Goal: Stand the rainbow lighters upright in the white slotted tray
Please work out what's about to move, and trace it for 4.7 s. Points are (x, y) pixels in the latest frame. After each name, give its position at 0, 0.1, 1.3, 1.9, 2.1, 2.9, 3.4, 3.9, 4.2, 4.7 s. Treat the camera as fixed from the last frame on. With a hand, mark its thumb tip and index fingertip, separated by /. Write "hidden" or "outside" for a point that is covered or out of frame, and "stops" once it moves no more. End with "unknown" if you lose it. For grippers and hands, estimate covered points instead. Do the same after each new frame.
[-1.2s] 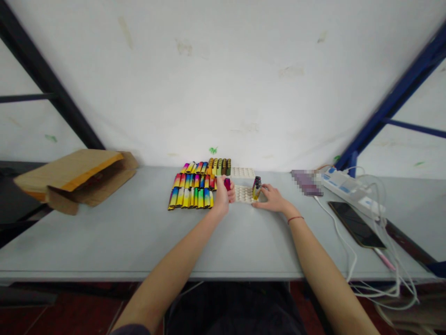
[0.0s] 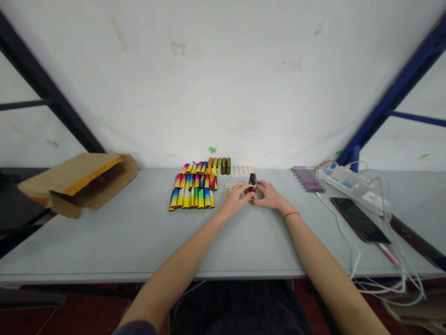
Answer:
red and gold lighter: (212, 181) (212, 181) hidden hidden (213, 175) (218, 179) (219, 180) (217, 181) (219, 182) (226, 182)
left hand: (253, 193)/(255, 189) (253, 192)/(255, 188) (218, 182)/(214, 178) (212, 180)/(211, 182) (210, 173)/(211, 176) (214, 164)/(218, 169) (215, 167)/(220, 182) (214, 170)/(218, 182) (215, 169)/(221, 183) (223, 170)/(227, 179)

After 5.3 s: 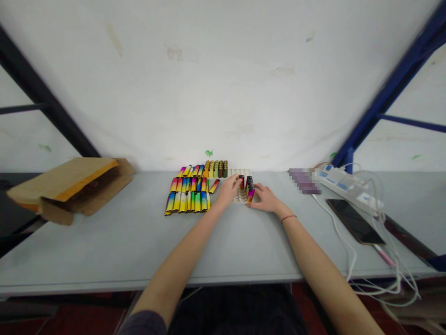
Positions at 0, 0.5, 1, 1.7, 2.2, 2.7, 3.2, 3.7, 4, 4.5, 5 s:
red and gold lighter: (214, 186) (217, 183) (218, 175) (224, 183) (228, 187) (221, 186) (221, 187) (232, 183) (239, 185) (242, 184) (244, 186)
left hand: (242, 180)/(244, 179) (220, 183)/(218, 185) (214, 173)/(220, 175) (221, 170)/(228, 180) (226, 175)/(228, 189) (217, 178)/(221, 188) (217, 177)/(221, 188) (239, 183)/(235, 182) (242, 187)/(243, 184) (244, 188)/(244, 180) (222, 182)/(223, 179)

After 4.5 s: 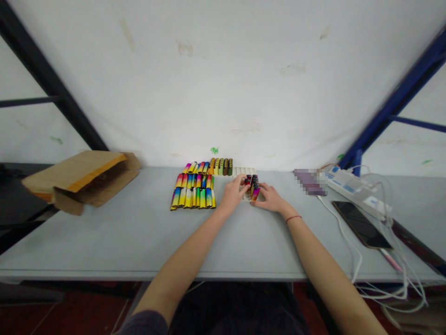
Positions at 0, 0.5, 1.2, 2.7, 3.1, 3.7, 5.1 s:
red and gold lighter: (203, 181) (203, 181) hidden (224, 179) (223, 181) (221, 181) (248, 188)
left hand: (249, 186)/(249, 178) (227, 180)/(228, 177) (212, 181)/(207, 178) (221, 169)/(225, 182) (218, 170)/(224, 182) (217, 174)/(222, 183) (236, 183)/(238, 176)

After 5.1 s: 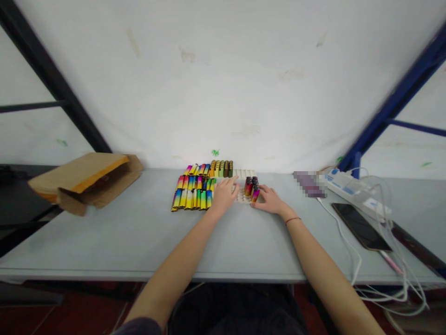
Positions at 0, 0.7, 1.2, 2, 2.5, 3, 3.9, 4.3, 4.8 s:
green and gold lighter: (213, 184) (222, 185) (225, 177) (222, 182) (222, 183) (235, 181) (249, 191) stops
silver and gold lighter: hidden (217, 210) (222, 210) (222, 210) (222, 210) hidden hidden (221, 202) (224, 191)
left hand: (236, 185)/(238, 178) (220, 185)/(221, 185) (231, 177)/(231, 178) (220, 172)/(223, 186) (219, 174)/(222, 186) (240, 179)/(239, 180) (246, 192)/(249, 184) (226, 210)/(219, 194) (226, 200)/(227, 187)

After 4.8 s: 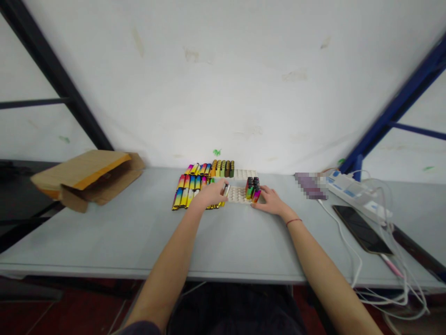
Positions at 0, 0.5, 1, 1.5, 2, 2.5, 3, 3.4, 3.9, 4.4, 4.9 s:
silver and gold lighter: (225, 191) (229, 183) (222, 183) (222, 184) (216, 181) (242, 185) (250, 191) (250, 193) (250, 197) stops
left hand: (227, 200)/(228, 187) (235, 177)/(234, 180) (219, 174)/(222, 188) (216, 173)/(222, 188) (210, 171)/(218, 183) (249, 188)/(247, 184) (253, 197)/(253, 189) (250, 195)/(251, 188) (221, 191)/(217, 188) (222, 197)/(215, 195) (227, 178)/(231, 184)

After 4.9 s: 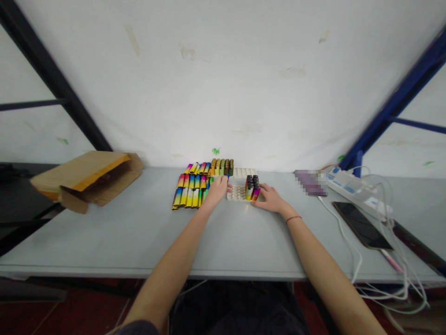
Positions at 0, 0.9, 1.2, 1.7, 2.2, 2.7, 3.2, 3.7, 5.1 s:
blue and gold lighter: (221, 191) (225, 183) (226, 183) (224, 182) (232, 180) (241, 184) stops
green and gold lighter: (212, 183) (212, 183) (212, 183) (212, 183) (212, 183) (212, 183) (214, 180) (222, 180) (221, 180)
left hand: (226, 177)/(231, 183) (223, 176)/(225, 185) (222, 174)/(226, 186) (221, 175)/(225, 184) (237, 180)/(239, 177) (240, 186)/(242, 178) (219, 185)/(219, 187) (219, 184)/(220, 181) (217, 171)/(224, 179)

